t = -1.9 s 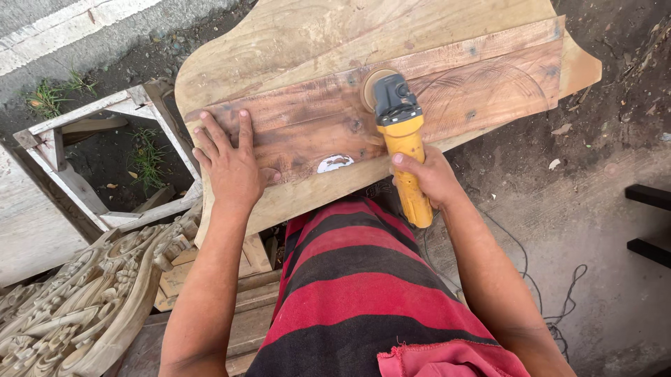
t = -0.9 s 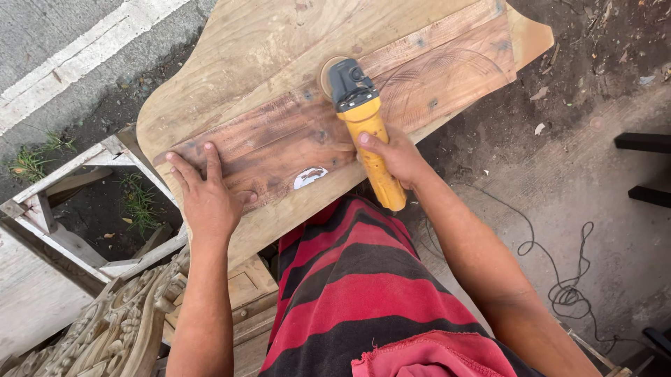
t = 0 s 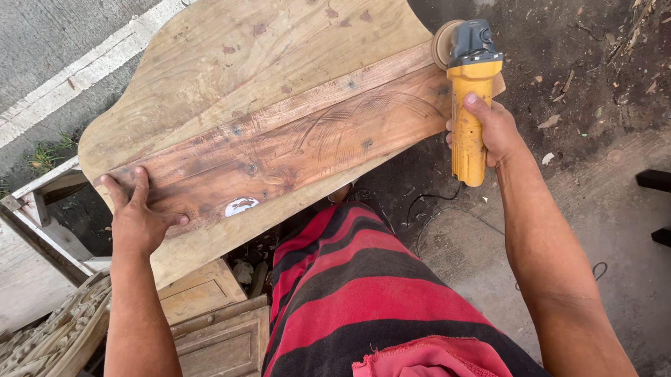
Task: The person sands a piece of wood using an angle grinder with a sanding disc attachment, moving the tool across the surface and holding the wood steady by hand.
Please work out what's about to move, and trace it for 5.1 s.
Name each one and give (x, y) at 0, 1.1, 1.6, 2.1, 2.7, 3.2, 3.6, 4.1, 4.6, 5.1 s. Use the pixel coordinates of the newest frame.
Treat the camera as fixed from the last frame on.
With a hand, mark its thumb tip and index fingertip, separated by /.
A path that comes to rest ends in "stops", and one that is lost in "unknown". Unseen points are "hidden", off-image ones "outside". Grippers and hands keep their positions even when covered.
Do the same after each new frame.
yellow angle grinder: (472, 96) (324, 156) (287, 160) (325, 144) (300, 148) (357, 146) (265, 189) (314, 173) (313, 169) (276, 175)
reddish wooden plank: (299, 141) (303, 136) (315, 116) (319, 116) (324, 119) (322, 122) (322, 118) (321, 117) (323, 118) (325, 123)
left hand: (190, 223)/(139, 168) (194, 202)/(141, 171) (202, 190)/(156, 142) (208, 192)/(150, 141) (210, 195)/(157, 143) (211, 196)/(158, 143) (206, 200)/(158, 144) stops
right hand: (464, 96)/(456, 105) (312, 157)/(315, 154) (276, 171)/(287, 161) (318, 146)/(317, 150) (288, 159)/(297, 159) (349, 148)/(348, 153) (259, 200)/(268, 192) (304, 182)/(313, 181) (307, 174)/(310, 175) (265, 189)/(273, 179)

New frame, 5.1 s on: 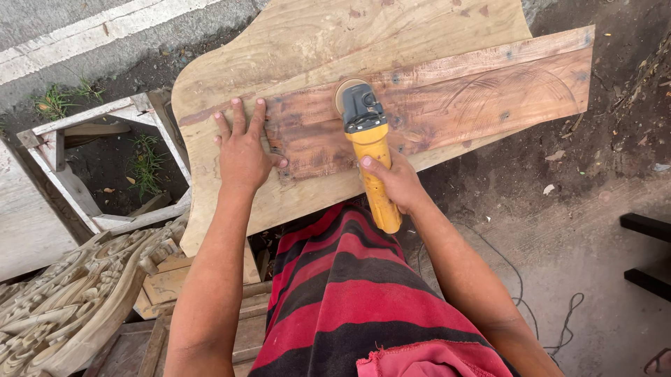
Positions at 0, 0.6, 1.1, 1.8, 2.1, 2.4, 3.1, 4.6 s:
yellow angle grinder: (371, 150) (482, 103) (420, 130) (444, 159) (357, 172) (316, 173) (307, 160) (398, 130)
reddish wooden plank: (430, 107) (435, 99) (450, 99) (439, 99) (433, 101) (409, 109) (402, 104) (418, 105)
left hand: (286, 167)/(261, 99) (290, 168)/(262, 100) (292, 169)/(263, 99) (289, 169)/(247, 104) (291, 185)/(232, 132) stops
right hand: (363, 161)/(361, 154) (479, 104)/(464, 110) (419, 140)/(411, 134) (443, 168)/(434, 167) (353, 188)/(354, 183) (309, 190)/(314, 180) (301, 171)/(307, 167) (391, 133)/(387, 138)

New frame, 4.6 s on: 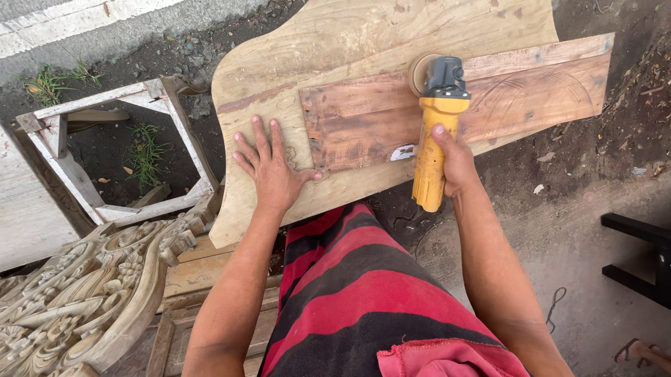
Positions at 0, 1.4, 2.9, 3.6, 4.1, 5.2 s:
yellow angle grinder: (438, 127) (429, 148) (355, 169) (448, 148) (444, 144) (436, 124)
reddish wooden plank: (459, 105) (457, 105) (460, 100) (463, 101) (472, 102) (472, 98)
left hand: (322, 178)/(270, 121) (324, 177)/(271, 119) (319, 176)/(264, 114) (334, 149)/(307, 82) (340, 156)/(307, 80) (343, 150)/(309, 79)
right hand: (434, 129)/(424, 134) (431, 150)/(417, 155) (351, 183)/(350, 174) (444, 154)/(436, 157) (443, 150)/(432, 152) (439, 131)/(427, 131)

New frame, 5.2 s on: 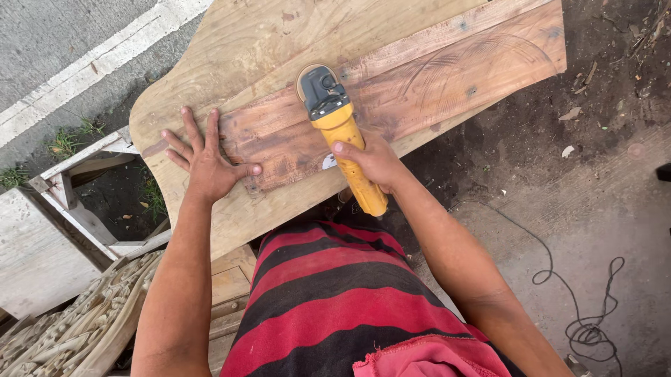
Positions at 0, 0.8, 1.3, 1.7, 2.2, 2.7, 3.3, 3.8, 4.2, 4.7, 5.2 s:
yellow angle grinder: (342, 134) (479, 72) (457, 86) (293, 159) (319, 136) (448, 96) (525, 75) (535, 75) (411, 141) (288, 226) (303, 220)
reddish wooden plank: (392, 94) (387, 96) (376, 93) (365, 101) (358, 105) (371, 105) (368, 116) (377, 99) (374, 97) (343, 121) (354, 123)
left hand: (264, 173)/(216, 112) (262, 175)/(213, 114) (253, 176)/(198, 116) (235, 176)/(174, 133) (271, 171)/(236, 127) (305, 157)/(267, 109) (305, 163)/(265, 116) (303, 161)/(261, 115) (281, 148)/(248, 103) (209, 131)/(202, 119) (210, 135)/(202, 122)
right hand: (340, 143)/(340, 141) (476, 75)/(465, 86) (456, 86)/(442, 97) (286, 169)/(292, 166) (308, 145)/(313, 149) (441, 98)/(432, 111) (526, 75)/(508, 80) (535, 76)/(514, 84) (411, 152)/(403, 153) (280, 241)/(286, 230) (289, 235)/(296, 227)

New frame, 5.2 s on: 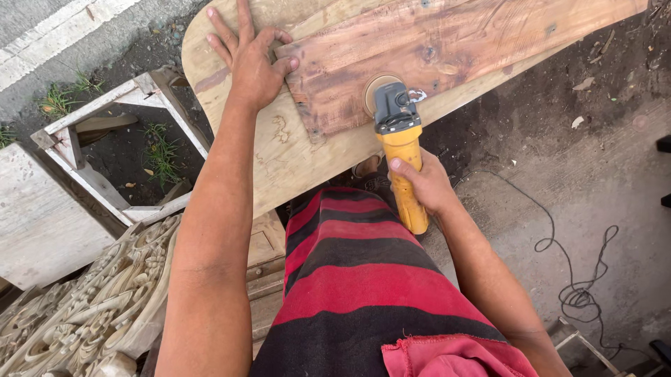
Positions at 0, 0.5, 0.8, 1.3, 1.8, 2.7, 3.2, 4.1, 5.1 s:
yellow angle grinder: (402, 151) (433, 136) (399, 152) (504, 105) (423, 134) (432, 121) (498, 97) (362, 142) (447, 106)
reddish wooden plank: (459, 42) (445, 43) (444, 39) (440, 46) (443, 38) (452, 35) (457, 38) (445, 31) (450, 28)
left hand: (295, 66)/(288, 51) (289, 67)/(281, 49) (295, 63)/(286, 44) (297, 64)/(289, 45) (281, 63)/(271, 49) (282, 55)/(277, 53) (287, 57)/(283, 54) (280, 53)/(283, 52) (284, 49)/(284, 51)
right hand: (391, 165)/(389, 162) (429, 142)/(419, 145) (398, 160)/(390, 155) (505, 105)/(487, 115) (422, 142)/(413, 145) (430, 127)/(422, 133) (496, 100)/(474, 111) (357, 154)/(359, 155) (442, 113)/(431, 121)

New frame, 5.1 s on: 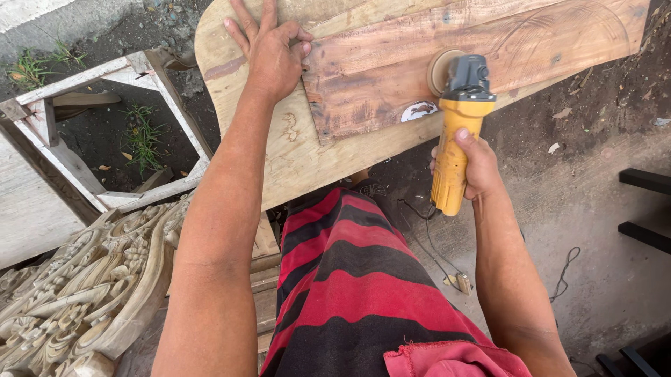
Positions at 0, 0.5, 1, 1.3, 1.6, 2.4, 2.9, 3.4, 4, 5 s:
yellow angle grinder: (460, 127) (364, 170) (389, 160) (411, 152) (469, 133) (389, 136) (442, 125) (422, 142) (372, 135) (411, 119)
left hand: (307, 45)/(307, 47) (308, 48)/(306, 44) (307, 45)/(307, 46) (307, 45)/(308, 47) (308, 46)/(310, 49) (304, 46)/(309, 46) (301, 49)/(313, 47) (298, 49)/(301, 50) (285, 50)/(301, 47) (323, 76)/(301, 48)
right hand: (457, 133)/(441, 138) (362, 185)/(360, 176) (383, 173)/(382, 171) (407, 164)/(402, 165) (465, 139)/(447, 144) (383, 147)/(380, 147) (439, 132)/(429, 138) (426, 148)/(413, 151) (366, 145)/(365, 147) (408, 127)/(402, 132)

